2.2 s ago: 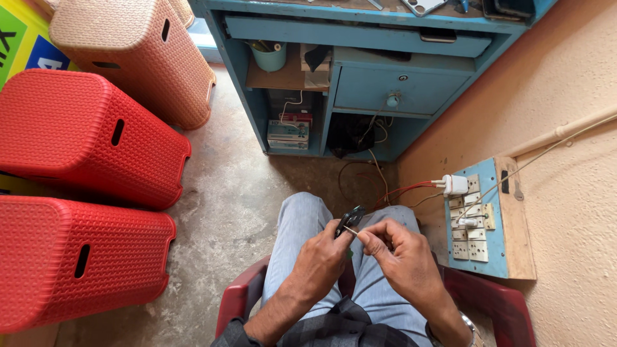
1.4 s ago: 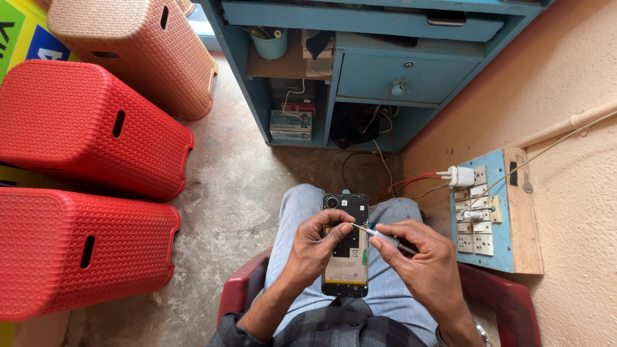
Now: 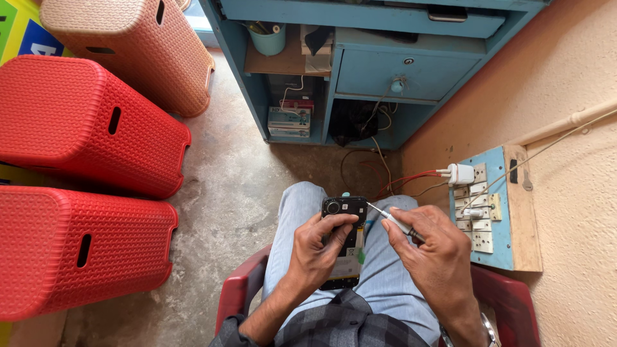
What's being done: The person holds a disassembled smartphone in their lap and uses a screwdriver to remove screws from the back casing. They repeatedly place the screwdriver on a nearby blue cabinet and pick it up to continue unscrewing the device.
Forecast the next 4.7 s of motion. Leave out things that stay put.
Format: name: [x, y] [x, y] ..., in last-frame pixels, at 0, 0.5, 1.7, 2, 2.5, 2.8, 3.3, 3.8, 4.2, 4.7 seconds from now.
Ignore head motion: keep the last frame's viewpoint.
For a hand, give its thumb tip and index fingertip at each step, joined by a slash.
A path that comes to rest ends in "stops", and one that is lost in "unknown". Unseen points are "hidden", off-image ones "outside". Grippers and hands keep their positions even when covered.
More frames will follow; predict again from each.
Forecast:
opened black smartphone: [343, 241] [345, 223] [343, 218] [342, 218] [342, 217] [341, 218] [343, 219] [336, 244] [345, 248] [343, 235]
small silver screwdriver: [397, 224] [394, 223] [390, 224] [383, 221] [388, 224] [381, 220] [375, 216] [380, 211] [381, 207] [381, 213]
left hand: [349, 228]/[355, 217] [350, 235]/[359, 220] [342, 238]/[356, 219] [339, 238]/[355, 219] [340, 237]/[355, 219] [340, 237]/[355, 220] [341, 238]/[355, 223] [343, 228]/[346, 214] [350, 238]/[323, 188] [352, 244]/[335, 198]
right hand: [387, 226]/[393, 211] [384, 223]/[391, 211] [378, 225]/[385, 205] [387, 211]/[382, 205] [377, 223]/[383, 196] [385, 216]/[380, 205] [381, 219]/[382, 207] [382, 219]/[375, 207] [362, 212]/[361, 204] [353, 217]/[363, 218]

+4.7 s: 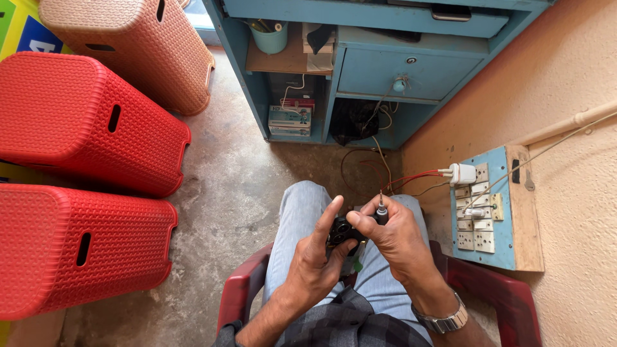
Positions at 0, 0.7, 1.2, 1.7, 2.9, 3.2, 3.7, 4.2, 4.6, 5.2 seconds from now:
opened black smartphone: [344, 234] [342, 255] [345, 252] [347, 242] [330, 196] [327, 193] [344, 202] [354, 221] [355, 227] [356, 231]
small silver screwdriver: [382, 212] [385, 212] [393, 213] [394, 211] outside outside [397, 181] [397, 229] [394, 235] [394, 237]
left hand: [353, 243]/[336, 197] [349, 239]/[321, 189] [346, 250]/[339, 218] [351, 237]/[351, 225] [333, 188]/[324, 166] [329, 186]/[309, 158] [346, 199]/[350, 189] [360, 217]/[364, 207] [356, 218]/[363, 217] [358, 224]/[364, 223]
right hand: [354, 216]/[364, 217] [370, 216]/[364, 219] [371, 217]/[369, 221] [372, 210]/[369, 211] outside outside [388, 186]/[392, 172] [383, 234]/[390, 218] [381, 242]/[386, 223] [383, 243]/[385, 224]

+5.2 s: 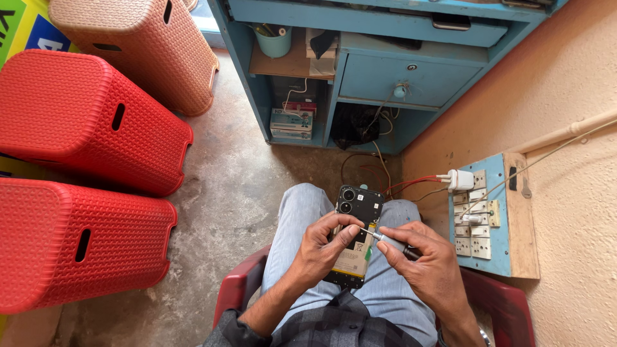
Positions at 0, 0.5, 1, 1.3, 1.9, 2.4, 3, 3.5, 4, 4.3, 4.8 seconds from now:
opened black smartphone: [354, 236] [353, 236] [353, 238] [351, 239] [353, 233] [349, 240] [350, 238] [351, 240] [354, 233] [352, 231] [350, 219]
small silver screwdriver: [391, 243] [396, 244] [394, 245] [398, 237] [386, 220] [391, 226] [390, 246] [390, 247] [385, 219] stops
left hand: [356, 228]/[362, 228] [355, 229]/[361, 228] [355, 231]/[361, 230] [354, 234]/[359, 227] [355, 242]/[363, 234] [352, 237]/[358, 229] [351, 229]/[359, 226] [353, 231]/[361, 228] [355, 238]/[360, 228] [354, 238]/[360, 228] [346, 238]/[355, 223]
right hand: [381, 249]/[383, 230] [386, 246]/[390, 234] [383, 251]/[386, 234] [388, 240]/[394, 223] [378, 223]/[383, 206] [383, 231]/[387, 214] [378, 251]/[382, 234] [379, 249]/[384, 233] [376, 224]/[381, 207] [373, 222]/[376, 205] [369, 220]/[380, 203]

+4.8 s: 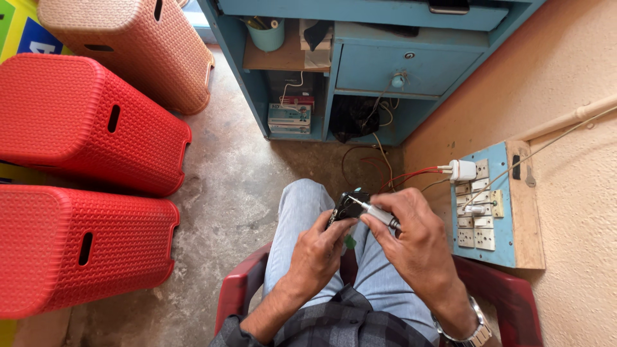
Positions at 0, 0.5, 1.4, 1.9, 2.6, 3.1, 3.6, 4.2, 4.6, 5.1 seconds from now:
opened black smartphone: [347, 214] [343, 207] [341, 206] [340, 207] [342, 207] [325, 211] [325, 219] [317, 217] [345, 230] [353, 242]
small silver screwdriver: [380, 214] [367, 207] [374, 210] [369, 207] [377, 212] [403, 106] outside outside [396, 230] [393, 250]
left hand: [344, 234]/[353, 218] [338, 231]/[350, 215] [335, 230]/[347, 215] [332, 231]/[347, 214] [334, 230]/[349, 215] [330, 206]/[334, 197] [328, 218]/[332, 209] [320, 212]/[325, 203] [350, 226]/[353, 215] [356, 235]/[360, 232]
right hand: [366, 216]/[376, 198] [364, 213]/[371, 199] [364, 207]/[367, 194] [364, 209]/[374, 179] [367, 204]/[374, 176] [404, 115]/[407, 104] outside outside [387, 235]/[391, 221] [384, 256]/[386, 241]

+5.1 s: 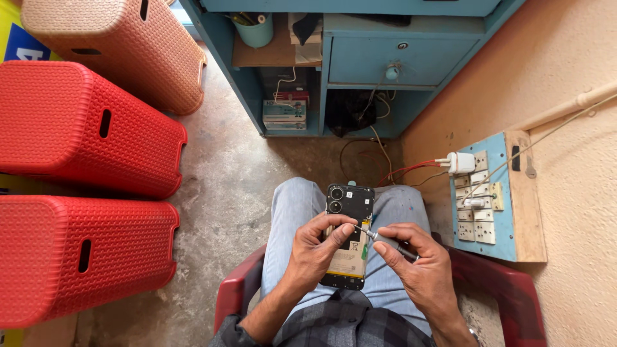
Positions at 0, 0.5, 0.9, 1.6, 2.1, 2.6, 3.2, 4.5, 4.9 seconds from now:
opened black smartphone: [347, 236] [348, 239] [347, 239] [348, 233] [349, 220] [348, 214] [345, 213] [344, 212] [321, 199]
small silver screwdriver: [388, 242] [387, 243] [388, 245] [404, 226] [397, 227] [384, 217] [381, 215] [384, 215] [400, 111]
left hand: [350, 228]/[354, 226] [349, 230]/[356, 228] [350, 230]/[356, 228] [351, 238]/[356, 228] [348, 237]/[357, 226] [338, 238]/[352, 226] [336, 238]/[350, 227] [335, 235]/[348, 224] [322, 192]/[328, 183]
right hand: [378, 249]/[381, 233] [379, 250]/[380, 234] [379, 249]/[380, 234] [395, 229]/[399, 213] [387, 228]/[398, 213] [382, 222]/[390, 211] [382, 218]/[388, 208] [387, 210]/[388, 196] [394, 123]/[395, 111]

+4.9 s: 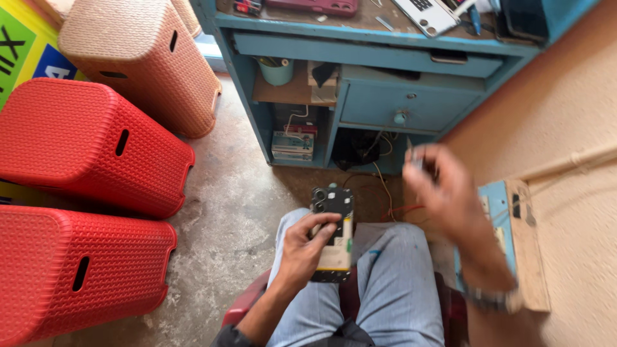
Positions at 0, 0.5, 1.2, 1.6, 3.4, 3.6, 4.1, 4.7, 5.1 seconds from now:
opened black smartphone: [332, 234] [339, 220] [340, 226] [342, 226] [340, 227] [340, 227] [337, 226] [337, 225] [335, 217]
small silver screwdriver: [415, 160] outside outside outside hidden hidden outside outside hidden
maroon phone case: [312, 5] [312, 5] [312, 5] [312, 5] hidden hidden outside outside hidden
left hand: [334, 227]/[339, 219] [341, 212]/[345, 203] [343, 222]/[346, 216] [343, 223]/[348, 217] [341, 222]/[345, 217] [341, 221]/[345, 217] [339, 219]/[343, 211] [339, 218]/[342, 212] [336, 212]/[340, 204]
right hand: [409, 171]/[410, 159] outside outside outside unknown

